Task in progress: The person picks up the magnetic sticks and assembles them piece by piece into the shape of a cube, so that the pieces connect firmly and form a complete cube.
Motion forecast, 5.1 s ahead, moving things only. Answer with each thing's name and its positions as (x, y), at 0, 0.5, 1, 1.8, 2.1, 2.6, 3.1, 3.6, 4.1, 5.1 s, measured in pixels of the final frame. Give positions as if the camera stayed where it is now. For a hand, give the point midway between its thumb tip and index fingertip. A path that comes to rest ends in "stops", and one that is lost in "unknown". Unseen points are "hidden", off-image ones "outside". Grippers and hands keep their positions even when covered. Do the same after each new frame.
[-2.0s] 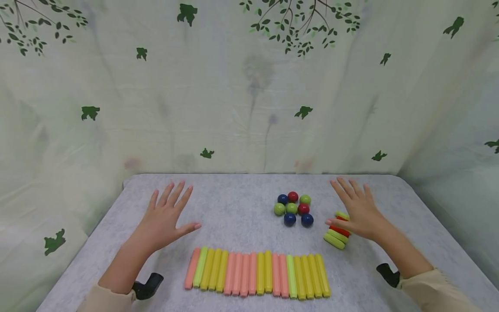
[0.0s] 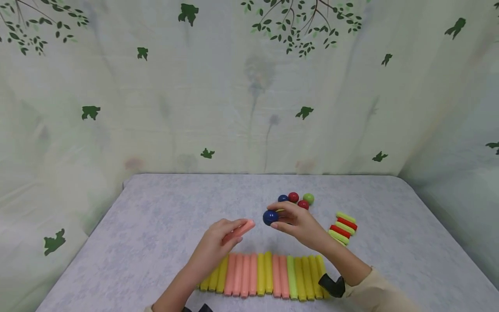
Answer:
long pink magnetic stick: (240, 231) (246, 230) (236, 222) (241, 230) (244, 232) (243, 243) (234, 245) (230, 242) stops
blue magnetic ball: (271, 218) (264, 214) (242, 197) (243, 203) (246, 206) (244, 214) (231, 214) (226, 212) (228, 215) (223, 214)
long yellow magnetic stick: (322, 269) (322, 269) (323, 277) (292, 215) (275, 208) (272, 213) (258, 212) (253, 210) (256, 211) (250, 209)
blue magnetic ball: (289, 221) (289, 221) (289, 221) (289, 221) (289, 221) (289, 221) (289, 221) (293, 224) (283, 209) (278, 205)
left hand: (237, 230) (243, 227) (230, 215) (234, 216) (237, 219) (240, 213) (236, 209) (231, 207) (234, 210) (230, 210)
right hand: (263, 217) (273, 220) (307, 263) (283, 217) (268, 210) (264, 214) (272, 207) (280, 224) (273, 208) (299, 264)

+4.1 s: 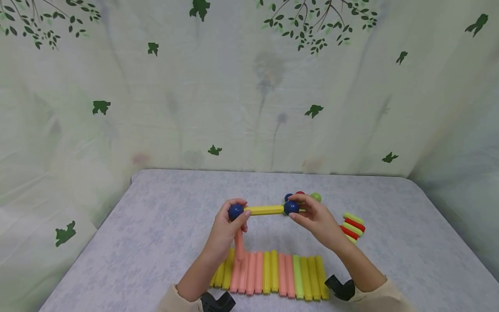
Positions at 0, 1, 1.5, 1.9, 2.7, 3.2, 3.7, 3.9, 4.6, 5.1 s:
long pink magnetic stick: (239, 242) (236, 241) (237, 242) (240, 239) (267, 235) (274, 237) (274, 237) stops
blue magnetic ball: (236, 212) (231, 212) (233, 212) (234, 213) (246, 227) (252, 237) stops
long yellow magnetic stick: (264, 210) (259, 208) (260, 209) (259, 206) (255, 208) (255, 215) stops
blue magnetic ball: (291, 208) (286, 204) (287, 205) (285, 197) (265, 186) (258, 190) (257, 190) (257, 190) (251, 190) (251, 190)
long yellow magnetic stick: (322, 277) (321, 277) (314, 242) (300, 215) (287, 192) (279, 192) (278, 192) (278, 192) (275, 191) (274, 190)
green magnetic ball: (286, 210) (286, 210) (286, 210) (286, 210) (286, 210) (286, 210) (286, 210) (286, 210) (286, 209) (295, 192)
left hand: (242, 208) (238, 208) (239, 208) (239, 207) (246, 217) (248, 222) (257, 187) (259, 188) (254, 187) (253, 186)
right hand: (282, 207) (306, 263) (300, 232) (288, 212) (274, 190) (267, 192) (267, 192) (270, 189) (277, 207) (287, 190)

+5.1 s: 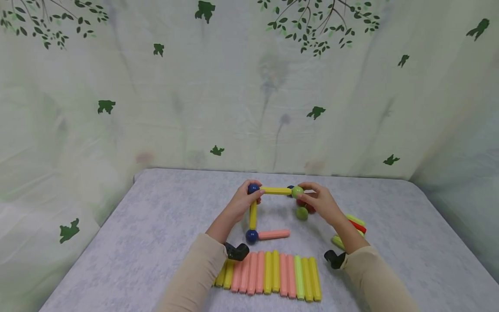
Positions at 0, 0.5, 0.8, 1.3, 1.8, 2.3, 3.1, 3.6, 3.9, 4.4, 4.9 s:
blue magnetic ball: (253, 190) (249, 191) (250, 196) (251, 199) stops
long yellow magnetic stick: (276, 191) (270, 194) (271, 199) stops
green magnetic ball: (297, 192) (290, 197) (290, 203) stops
green magnetic ball: (302, 213) (302, 213) (302, 213) (302, 213) (304, 219) (294, 230) (293, 236) (293, 237) (292, 233) (293, 235) (293, 244)
long yellow magnetic stick: (314, 279) (314, 279) (314, 279) (314, 279) (314, 279) (314, 279) (317, 279) (308, 229) (300, 216) (298, 213) (294, 222)
left hand: (255, 187) (245, 189) (243, 195) (253, 208) (259, 236) (259, 233) (257, 228) (245, 217) stops
right hand: (289, 190) (283, 195) (282, 201) (288, 207) (292, 216) (286, 227) (303, 265) (296, 217) (292, 205) (292, 202) (288, 209)

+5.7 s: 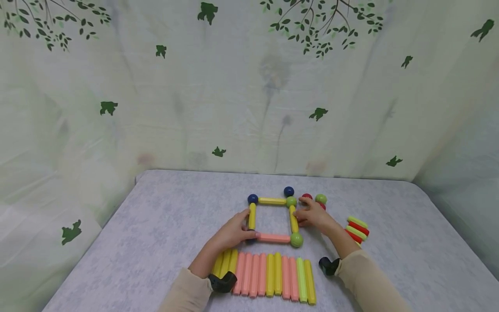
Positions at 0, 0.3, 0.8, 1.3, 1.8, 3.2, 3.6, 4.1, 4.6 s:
long lime-green magnetic stick: hidden (208, 270) (210, 265) (204, 267) (219, 223) (273, 207) (270, 207) (267, 206) (267, 211)
short lime-green magnetic stick: (346, 247) (346, 247) (346, 247) (342, 249) (319, 221) (286, 225) stops
left hand: (248, 219) (239, 216) (210, 249) (206, 255) (214, 213) (262, 198) (259, 198) (249, 208) (249, 211)
right hand: (289, 205) (303, 207) (330, 246) (330, 247) (307, 218) (275, 222) (271, 208) (266, 209) (265, 213)

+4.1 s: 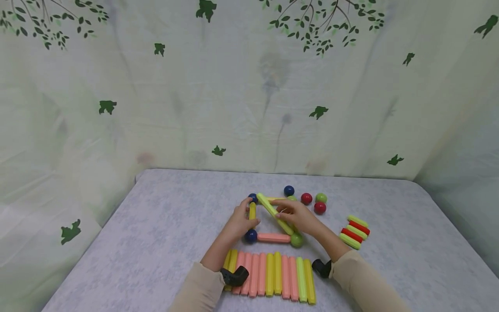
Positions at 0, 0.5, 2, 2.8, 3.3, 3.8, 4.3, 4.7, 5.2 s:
long yellow magnetic stick: (216, 266) (216, 266) (216, 266) (216, 268) (223, 239) (251, 213) (254, 214) stops
red magnetic ball: (320, 208) (320, 208) (320, 208) (319, 211) (317, 208) (305, 201) (278, 194) (257, 201) (254, 199)
left hand: (248, 207) (248, 211) (239, 207) (216, 255) (219, 228) (245, 206) (248, 206) stops
right hand: (265, 208) (264, 213) (296, 203) (308, 209) (305, 205) (294, 199) (268, 194) (249, 200) (278, 222)

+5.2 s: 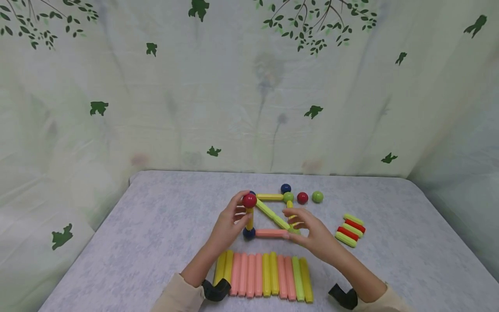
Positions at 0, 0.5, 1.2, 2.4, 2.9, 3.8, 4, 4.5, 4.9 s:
long yellow magnetic stick: (306, 280) (307, 279) (297, 218) (273, 201) stops
green magnetic ball: (317, 197) (317, 197) (317, 197) (317, 197) (318, 200) (300, 199) stops
left hand: (244, 203) (245, 202) (246, 200) (253, 202) stops
right hand: (274, 222) (292, 268) (284, 218) (299, 185) (307, 197) (291, 199) (293, 201) (295, 242) (285, 269)

